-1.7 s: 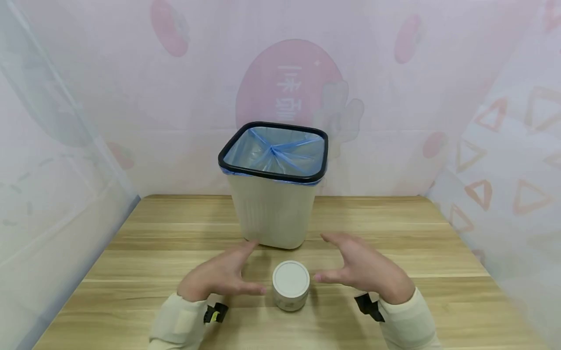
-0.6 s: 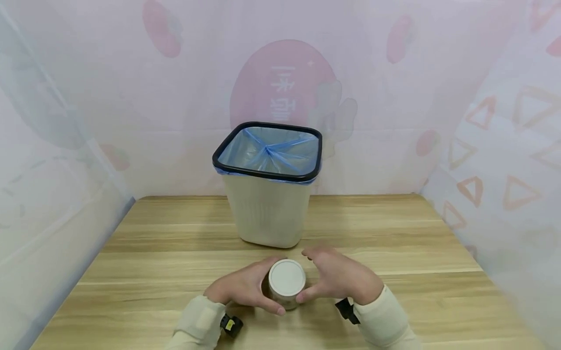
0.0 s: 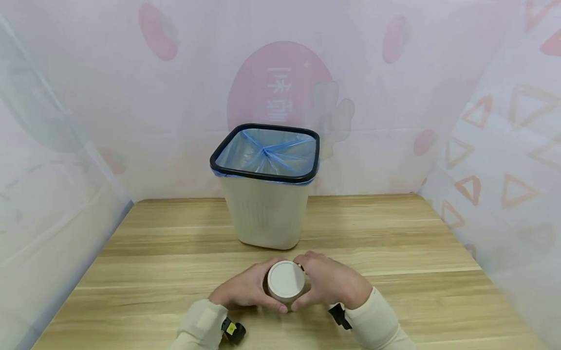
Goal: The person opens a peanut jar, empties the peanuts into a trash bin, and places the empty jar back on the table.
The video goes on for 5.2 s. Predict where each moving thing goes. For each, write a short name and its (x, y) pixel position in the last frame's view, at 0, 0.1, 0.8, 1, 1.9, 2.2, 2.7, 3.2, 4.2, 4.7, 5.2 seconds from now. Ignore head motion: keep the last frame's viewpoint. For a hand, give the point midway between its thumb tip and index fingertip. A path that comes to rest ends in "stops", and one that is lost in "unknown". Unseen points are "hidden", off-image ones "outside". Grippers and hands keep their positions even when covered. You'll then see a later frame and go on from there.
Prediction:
clear glass peanut jar: (286, 294) (286, 294) (285, 290) (283, 288) (278, 281) (278, 275) (278, 270) (277, 264) stops
round white jar lid: (286, 279) (286, 279) (285, 279) (284, 276) (279, 269) (278, 265) (278, 260) stops
left hand: (284, 286) (284, 286) (285, 286) (284, 281) (283, 276) (282, 271) (279, 265) (276, 257) (279, 260) stops
right hand: (286, 290) (285, 289) (278, 286) (276, 283) (271, 275) (271, 269) (268, 264) (267, 259) (264, 261) (265, 263) (269, 256)

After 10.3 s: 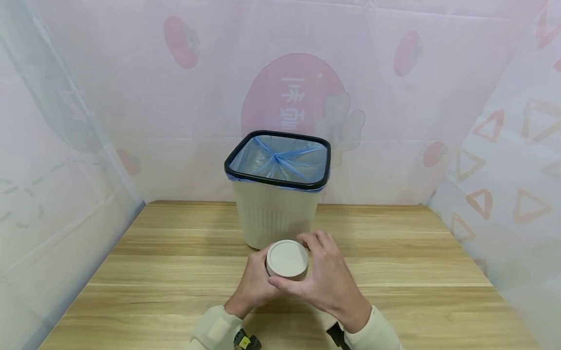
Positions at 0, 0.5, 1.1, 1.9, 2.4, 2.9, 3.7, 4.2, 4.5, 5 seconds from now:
round white jar lid: (288, 259) (287, 259) (288, 259) (288, 259) (290, 256) (293, 254) (303, 246) (312, 239) (318, 235) (332, 227)
right hand: (275, 261) (273, 263) (275, 259) (276, 258) (278, 256) (280, 253) (293, 244) (302, 239) (309, 235) (322, 227)

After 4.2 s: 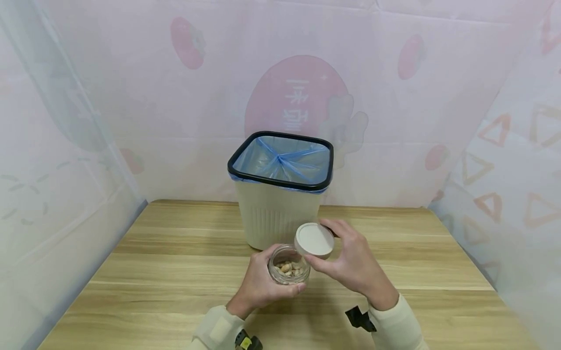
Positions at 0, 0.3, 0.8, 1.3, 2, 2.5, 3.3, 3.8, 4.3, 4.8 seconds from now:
round white jar lid: (315, 240) (321, 236) (334, 228) (341, 223) (336, 230) (333, 238) (330, 249) (328, 253) stops
right hand: (305, 240) (311, 236) (325, 228) (330, 223) (327, 228) (323, 235) (321, 247) (320, 252) stops

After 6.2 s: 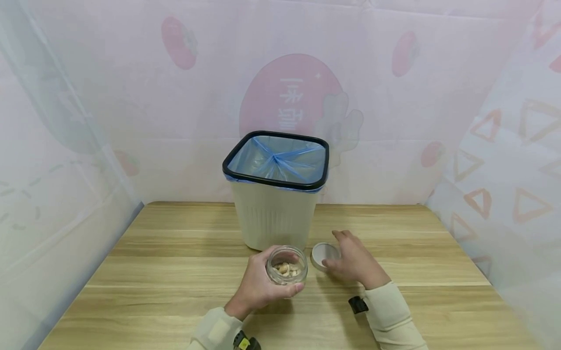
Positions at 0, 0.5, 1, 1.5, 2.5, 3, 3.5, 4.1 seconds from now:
clear glass peanut jar: (286, 266) (286, 265) (285, 265) (285, 266) (282, 263) (261, 253) (242, 239) (226, 224)
left hand: (293, 268) (292, 267) (292, 267) (292, 267) (288, 264) (268, 254) (249, 239) (234, 225)
right hand: (321, 246) (319, 238) (316, 234) (315, 232) (312, 231) (321, 211) (328, 177) (329, 152)

